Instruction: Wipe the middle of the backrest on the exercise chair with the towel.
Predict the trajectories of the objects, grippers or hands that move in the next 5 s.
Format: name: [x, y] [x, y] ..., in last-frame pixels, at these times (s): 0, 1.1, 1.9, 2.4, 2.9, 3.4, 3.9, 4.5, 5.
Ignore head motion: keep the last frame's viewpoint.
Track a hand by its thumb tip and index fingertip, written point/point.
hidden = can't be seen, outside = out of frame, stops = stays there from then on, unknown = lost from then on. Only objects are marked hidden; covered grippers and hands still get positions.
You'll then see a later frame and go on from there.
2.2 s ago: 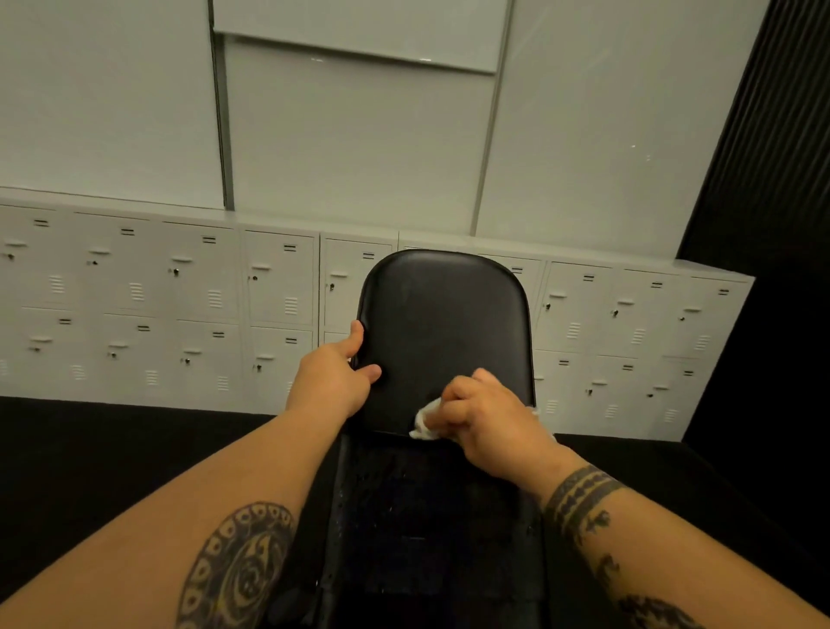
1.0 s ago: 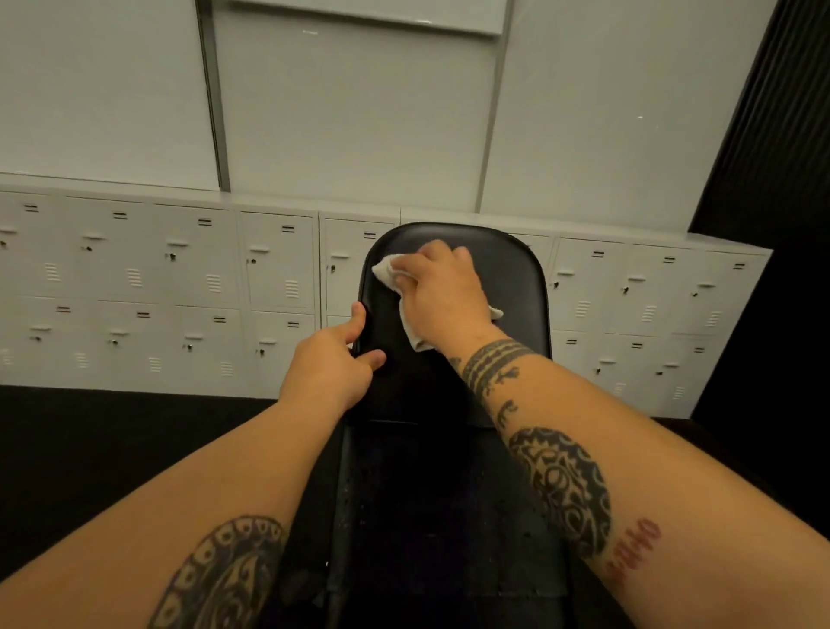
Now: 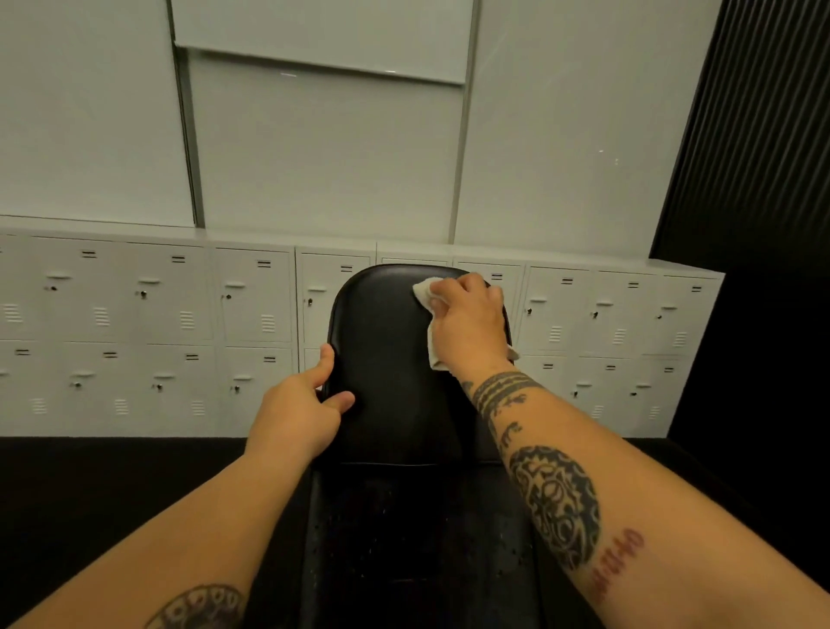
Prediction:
small white towel: [434, 320] [502, 445] [390, 478] [444, 504] [408, 507] [365, 522] [486, 529] [515, 507] [525, 520]
left hand: [349, 391]/[326, 340] [333, 416]/[337, 394] [322, 510]/[334, 506] [327, 512]/[335, 507] [340, 497]/[326, 479] [318, 496]/[319, 470] [355, 502]/[365, 477] [373, 503]/[387, 487] [397, 505]/[394, 494]
right hand: [439, 299]/[429, 291] [484, 410]/[470, 404] [360, 446]/[351, 430] [417, 475]/[398, 468] [388, 489]/[368, 479] [348, 504]/[327, 489] [451, 474]/[443, 468] [487, 453]/[472, 444] [486, 474]/[464, 464]

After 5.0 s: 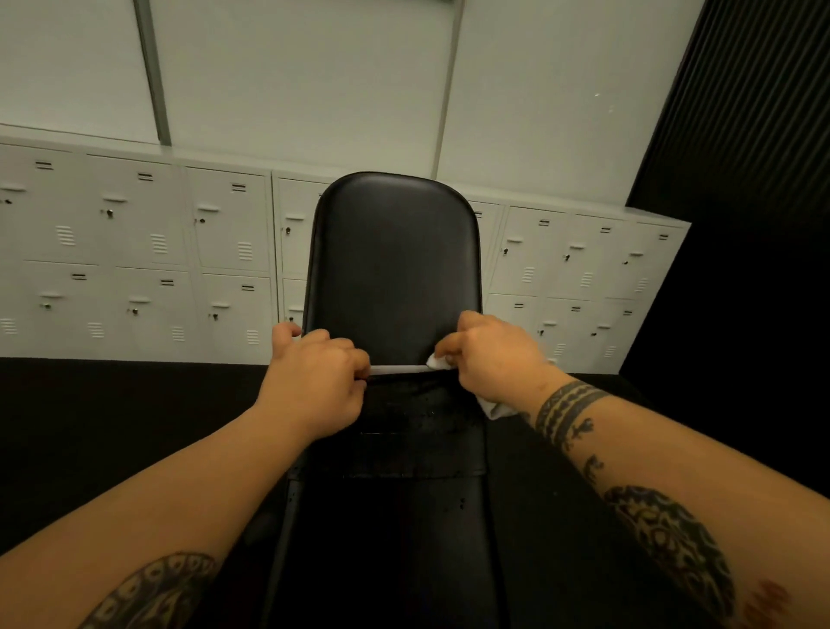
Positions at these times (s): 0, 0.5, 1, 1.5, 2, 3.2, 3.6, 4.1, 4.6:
small white towel: [477, 389] [508, 367] [467, 407] [469, 417] [458, 330] [413, 346] [477, 362] [464, 378] [477, 400]
left hand: [372, 373]/[370, 367] [402, 396]/[412, 389] [398, 414]/[411, 402] [403, 410]/[416, 402] [404, 406]/[413, 400] [416, 389]/[415, 385] [416, 371]/[426, 364] [412, 386]/[424, 375] [383, 386]/[395, 369]
right hand: [448, 354]/[431, 348] [488, 316]/[479, 310] [417, 366]/[407, 368] [427, 371]/[416, 370] [457, 284]/[454, 279] [420, 341]/[408, 340] [468, 349]/[456, 350] [453, 356]/[444, 359] [449, 365]/[440, 366]

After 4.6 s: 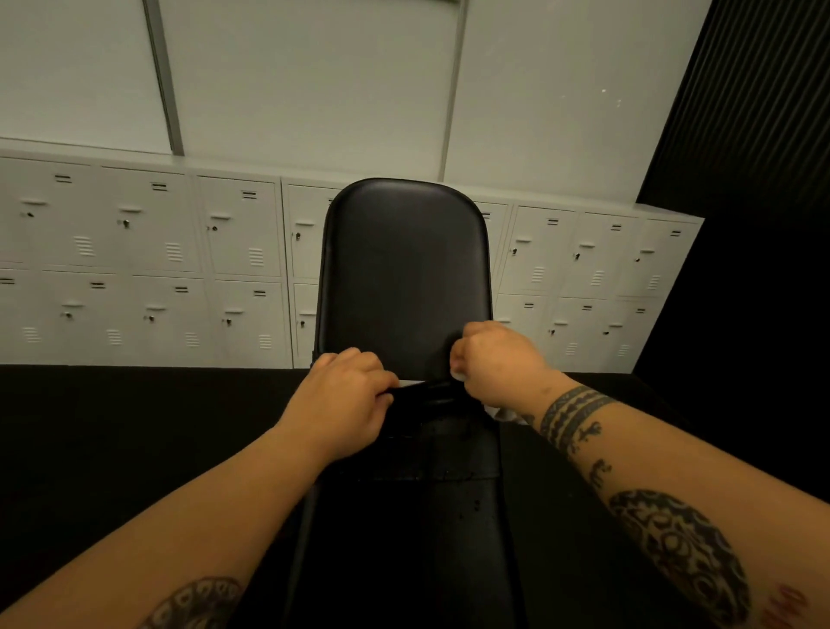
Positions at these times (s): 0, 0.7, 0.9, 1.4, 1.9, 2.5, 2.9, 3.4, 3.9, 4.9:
small white towel: [490, 402] [415, 410] [396, 404] [442, 327] [376, 353] [443, 230] [389, 295] [418, 336] [374, 422] [339, 345]
left hand: [397, 389]/[409, 373] [352, 398]/[354, 387] [346, 397]/[346, 394] [360, 375]/[354, 357] [337, 369]/[340, 360] [343, 336]/[346, 324] [400, 237]/[399, 238] [400, 251]/[416, 258] [386, 355]/[370, 350] [352, 342]/[346, 340]
right hand: [462, 368]/[453, 369] [365, 361]/[376, 356] [344, 359]/[350, 355] [433, 273]/[440, 268] [385, 346]/[368, 343] [446, 209]/[442, 204] [401, 249]/[395, 247] [443, 268]/[436, 286] [412, 323]/[410, 336] [473, 363]/[489, 339]

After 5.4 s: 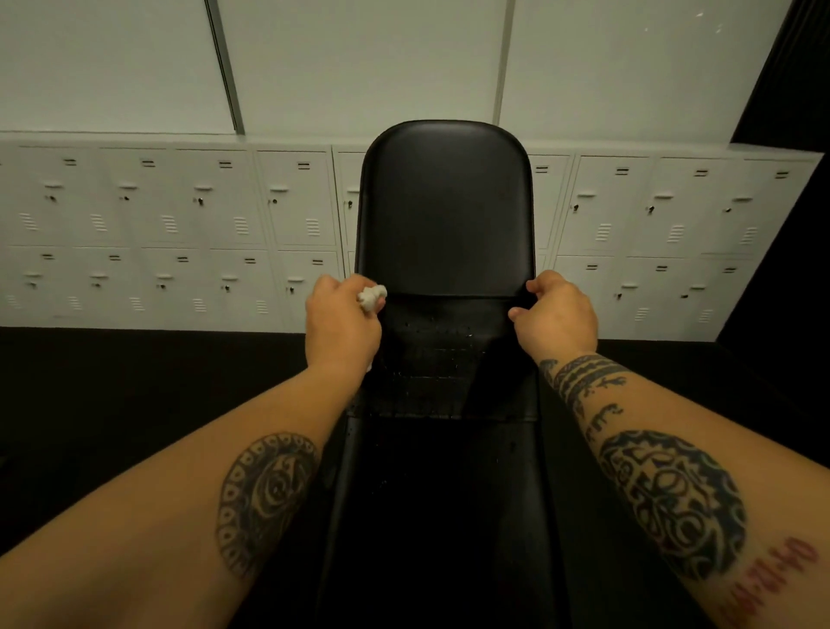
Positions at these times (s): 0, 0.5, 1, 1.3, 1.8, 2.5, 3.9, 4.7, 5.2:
small white towel: [371, 301] [353, 349] [481, 272] [491, 306] [424, 301] [465, 298] [511, 325] [526, 355] [527, 353]
left hand: [377, 293]/[376, 291] [356, 297]/[349, 310] [404, 184]/[488, 233] [347, 265]/[341, 265] [373, 281]/[367, 287] [372, 284]/[347, 282] [460, 296]/[435, 239] [473, 305]/[435, 240] [474, 306]/[436, 241]
right hand: [513, 308]/[529, 284] [500, 305]/[512, 275] [467, 224]/[484, 231] [486, 301]/[492, 283] [417, 313]/[421, 295] [458, 298]/[467, 283] [506, 329]/[513, 315] [537, 323]/[532, 339] [538, 318]/[534, 332]

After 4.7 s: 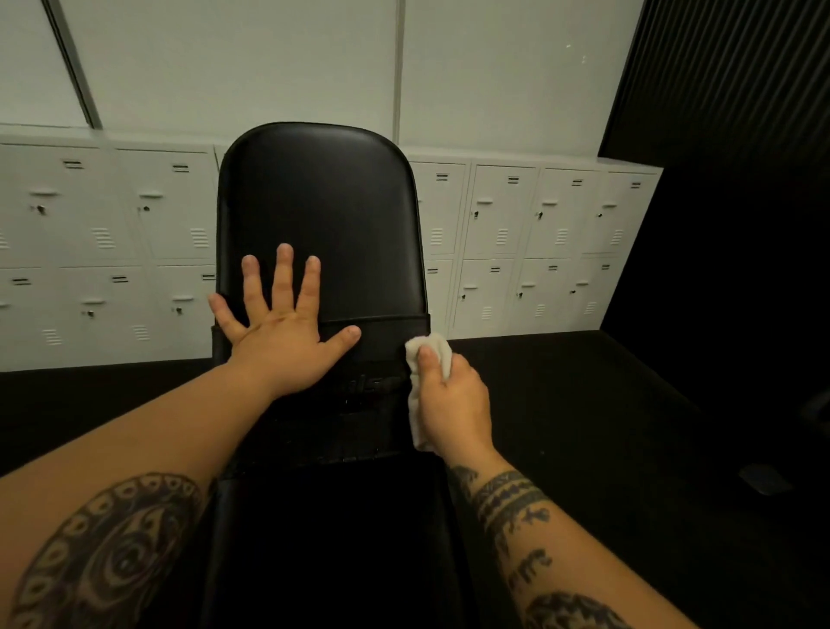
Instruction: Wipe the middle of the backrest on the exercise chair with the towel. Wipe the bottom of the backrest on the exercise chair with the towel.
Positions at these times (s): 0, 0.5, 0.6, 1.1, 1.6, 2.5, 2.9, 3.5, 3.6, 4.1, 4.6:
small white towel: [423, 379] [424, 377] [421, 353] [423, 371] [421, 406] [420, 402] [417, 400] [422, 435] [432, 443] [332, 358] [146, 387]
left hand: [361, 331]/[314, 259] [363, 331]/[315, 260] [362, 333]/[315, 261] [362, 334]/[315, 261] [361, 334]/[312, 260] [362, 333]/[315, 259] [363, 333]/[314, 259] [360, 330]/[313, 256] [355, 329]/[313, 259] [331, 288]/[344, 318] [156, 346]/[150, 347]
right hand: [430, 345]/[429, 360] [431, 339]/[431, 352] [431, 318]/[430, 334] [426, 336]/[426, 349] [425, 374]/[431, 383] [422, 375]/[432, 378] [419, 372]/[429, 377] [421, 404]/[435, 414] [425, 406]/[444, 416] [358, 290]/[332, 320] [396, 365]/[427, 349]

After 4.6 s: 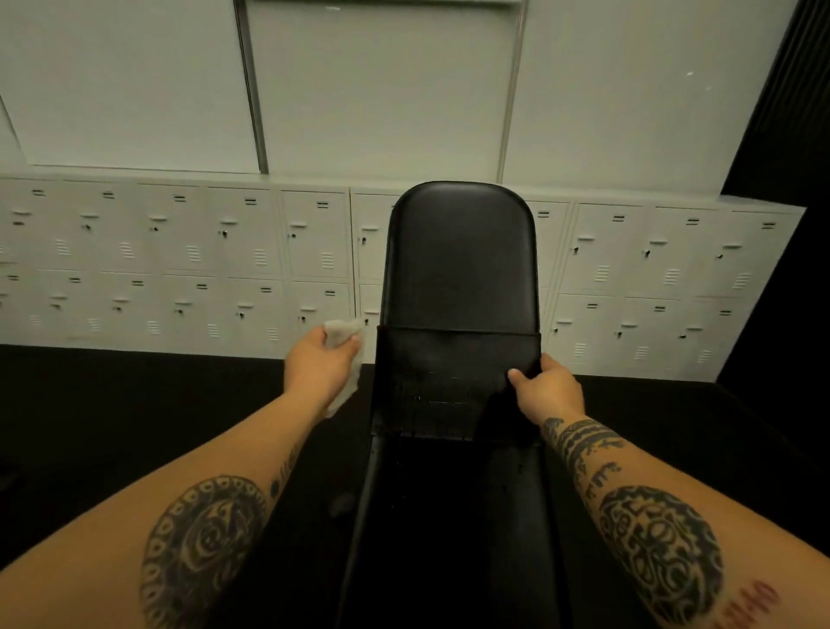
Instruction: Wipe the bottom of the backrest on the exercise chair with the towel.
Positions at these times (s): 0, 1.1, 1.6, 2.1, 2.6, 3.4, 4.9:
small white towel: [345, 359] [388, 359] [377, 396] [380, 382] [388, 359] [394, 352] [416, 377]
left hand: [354, 333]/[349, 333] [387, 363]/[375, 335] [374, 392]/[384, 397] [389, 388]/[383, 379] [388, 364]/[372, 338] [403, 371]/[394, 343] [401, 333]/[389, 342]
right hand: [513, 370]/[537, 362] [516, 367]/[538, 366] [515, 367]/[542, 360] [515, 369]/[539, 370] [516, 369]/[539, 365] [515, 370]/[540, 364] [417, 397]/[418, 380]

